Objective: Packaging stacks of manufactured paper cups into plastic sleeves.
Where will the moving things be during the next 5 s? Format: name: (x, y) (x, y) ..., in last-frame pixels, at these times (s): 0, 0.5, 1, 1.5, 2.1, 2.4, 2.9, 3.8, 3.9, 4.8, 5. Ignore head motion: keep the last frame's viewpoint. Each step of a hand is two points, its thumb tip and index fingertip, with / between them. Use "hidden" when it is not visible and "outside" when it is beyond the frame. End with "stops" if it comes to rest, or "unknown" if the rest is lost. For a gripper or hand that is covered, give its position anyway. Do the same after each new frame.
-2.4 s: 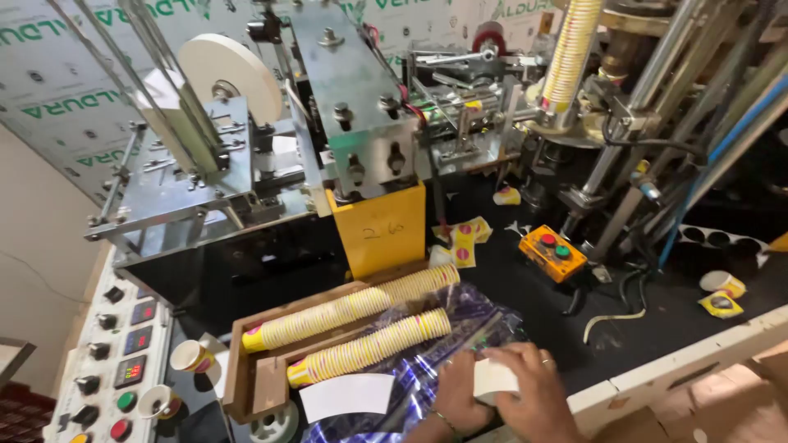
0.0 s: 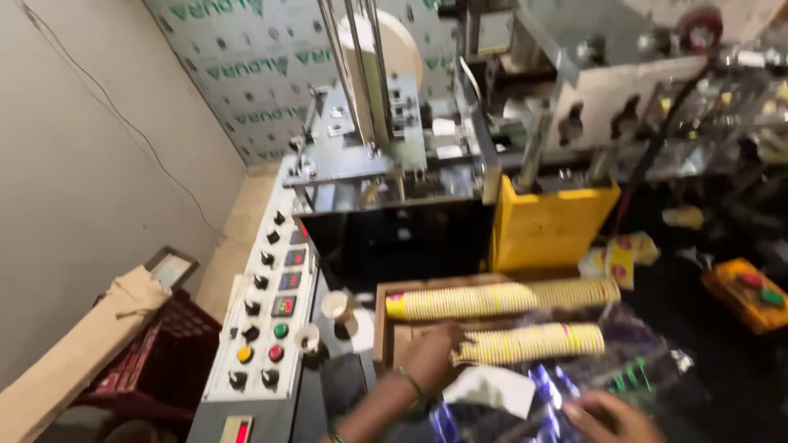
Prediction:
stack of white paper cup blanks: hidden (481, 422) outside (595, 419) (614, 437) stops
left hand: (463, 357)/(467, 335) (457, 418)/(453, 396) outside (452, 407)/(450, 388) (456, 439)/(450, 421) outside (450, 423)/(456, 391) outside outside (454, 432)/(452, 398) outside

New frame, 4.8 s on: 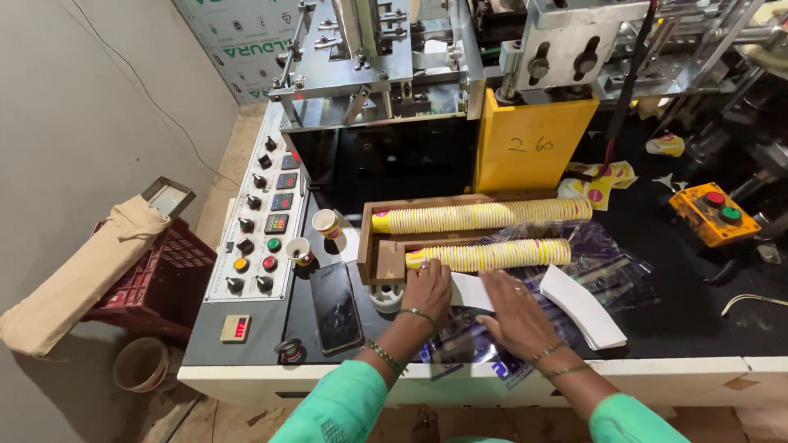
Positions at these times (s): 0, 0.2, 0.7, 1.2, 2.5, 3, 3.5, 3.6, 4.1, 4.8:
left hand: (441, 305)/(440, 278) (456, 347)/(452, 321) (472, 370)/(473, 353) (444, 283)/(443, 274) (469, 371)/(467, 363) (451, 299)/(449, 285) (471, 365)/(467, 339) (470, 369)/(466, 351) (470, 368)/(471, 360) (443, 288)/(445, 274)
right hand: (484, 320)/(491, 274) (494, 349)/(488, 305) (521, 369)/(514, 351) (569, 329)/(594, 313) (519, 385)/(504, 352) (579, 334)/(596, 314) (510, 377)/(511, 333) (515, 380)/(507, 342) (520, 380)/(514, 359) (555, 321)/(579, 289)

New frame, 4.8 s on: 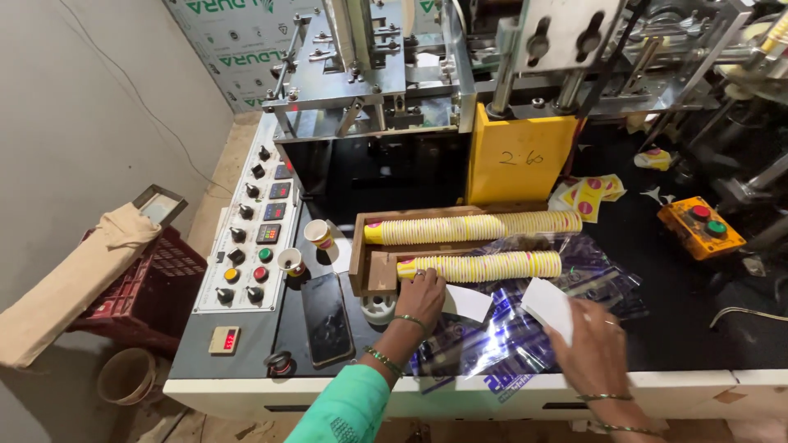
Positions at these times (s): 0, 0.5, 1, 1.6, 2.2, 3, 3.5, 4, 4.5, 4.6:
stack of white paper cup blanks: (569, 317) (569, 317) (569, 317) (582, 349) (587, 342) (676, 311) (722, 336) (681, 342) (708, 352) (648, 369)
left hand: (432, 298)/(435, 285) (451, 355)/(443, 322) (477, 379)/(474, 371) (537, 350)/(587, 316) (570, 339)/(589, 318) (638, 347)/(626, 308) (681, 350)/(666, 300) (634, 332)/(661, 293) (677, 399)/(706, 351) (635, 381)/(673, 319)
right hand: (543, 332)/(567, 300) (487, 358)/(481, 312) (528, 392)/(520, 368) (565, 368)/(603, 335) (594, 368)/(605, 333) (673, 323)/(731, 305) (710, 383)/outside (676, 413)/(767, 381) (668, 384)/(692, 365) (626, 392)/(653, 362)

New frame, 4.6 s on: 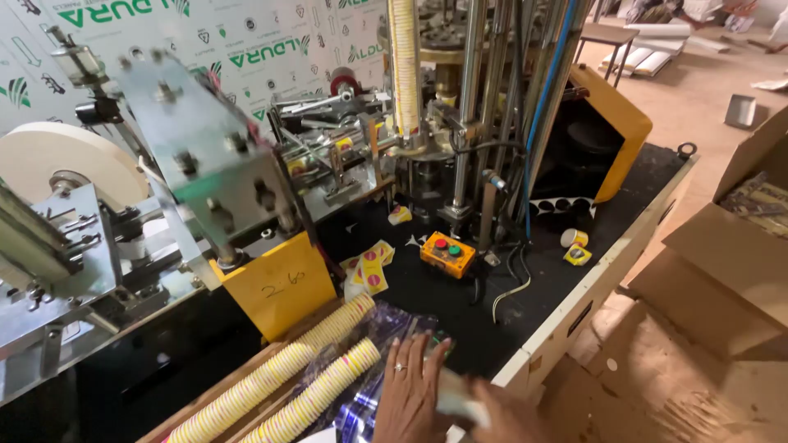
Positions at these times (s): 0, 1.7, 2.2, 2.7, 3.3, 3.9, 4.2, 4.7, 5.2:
stack of white paper cup blanks: (457, 397) outside outside hidden hidden hidden hidden hidden hidden
stack of white paper cup blanks: hidden hidden hidden hidden outside outside outside (386, 386) (382, 398)
left hand: (456, 416)/(443, 348) outside outside (211, 394)/(198, 378) outside outside outside outside outside

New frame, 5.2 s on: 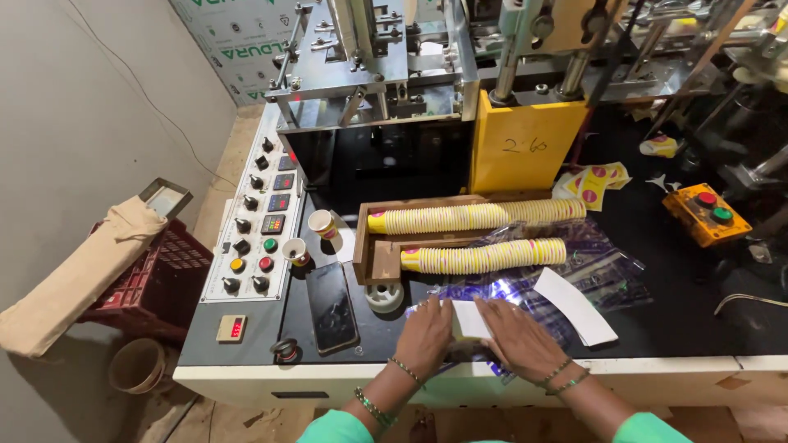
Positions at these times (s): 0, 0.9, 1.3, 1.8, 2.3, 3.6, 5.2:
stack of white paper cup blanks: (464, 308) (469, 320) (476, 329) (491, 373) (583, 334) (581, 341) (565, 310)
left hand: (447, 334)/(444, 307) (450, 332)/(453, 297) (446, 345)/(446, 309) (466, 381)/(465, 368) (567, 317)/(601, 281) (579, 346)/(606, 311) (585, 313)/(602, 306)
right hand: (485, 345)/(481, 297) (560, 345)/(572, 320) (524, 349)/(532, 306) (515, 388)/(505, 356) (587, 351)/(607, 316) (592, 358)/(631, 323) (578, 353)/(599, 337)

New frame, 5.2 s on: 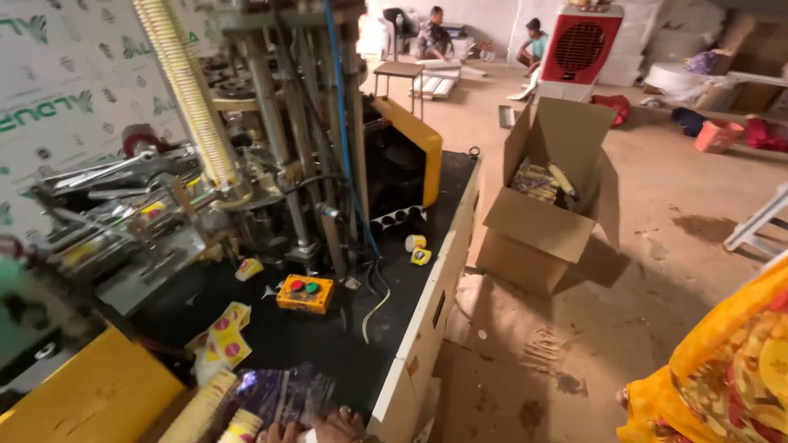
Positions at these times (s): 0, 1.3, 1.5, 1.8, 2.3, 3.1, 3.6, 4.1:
stack of white paper cup blanks: (309, 437) outside outside outside outside (248, 432) outside outside
left hand: (310, 440)/(313, 419) outside outside outside outside outside outside outside
right hand: outside/(336, 439) outside outside outside outside (248, 442)/(259, 401) outside/(266, 441) outside

